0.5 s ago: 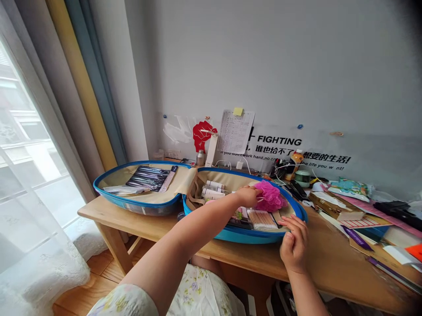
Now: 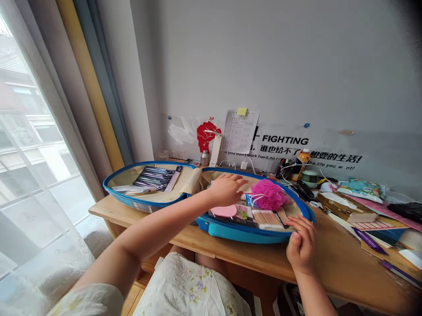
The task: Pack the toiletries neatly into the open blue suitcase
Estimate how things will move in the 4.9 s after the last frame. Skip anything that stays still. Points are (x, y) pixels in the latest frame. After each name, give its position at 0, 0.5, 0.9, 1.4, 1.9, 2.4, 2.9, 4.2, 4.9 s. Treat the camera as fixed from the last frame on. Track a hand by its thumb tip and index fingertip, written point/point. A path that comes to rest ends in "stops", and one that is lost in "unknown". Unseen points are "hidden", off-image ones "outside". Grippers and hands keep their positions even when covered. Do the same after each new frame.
white plastic packet: (133, 189) (133, 189) (137, 187) (190, 168) (246, 192) (245, 196) stops
packaged makeup brushes with slim pink pack: (158, 178) (158, 178) (158, 178) (158, 178) (158, 178) (158, 178) (158, 178) (158, 175) (163, 167)
left hand: (241, 190)/(245, 181) (140, 197)/(148, 185) (136, 190)/(135, 189) (176, 167)/(183, 164) (232, 189)/(244, 186) (229, 202)/(243, 193) (235, 198)/(242, 193) (154, 186)/(165, 173) (153, 173)/(154, 171)

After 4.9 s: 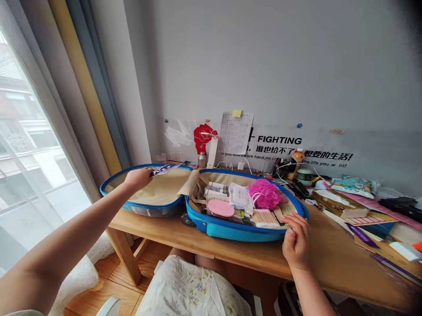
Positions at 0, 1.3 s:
packaged makeup brushes with slim pink pack: (160, 169) (220, 199)
left hand: (151, 176)/(152, 173) (205, 192)/(218, 194)

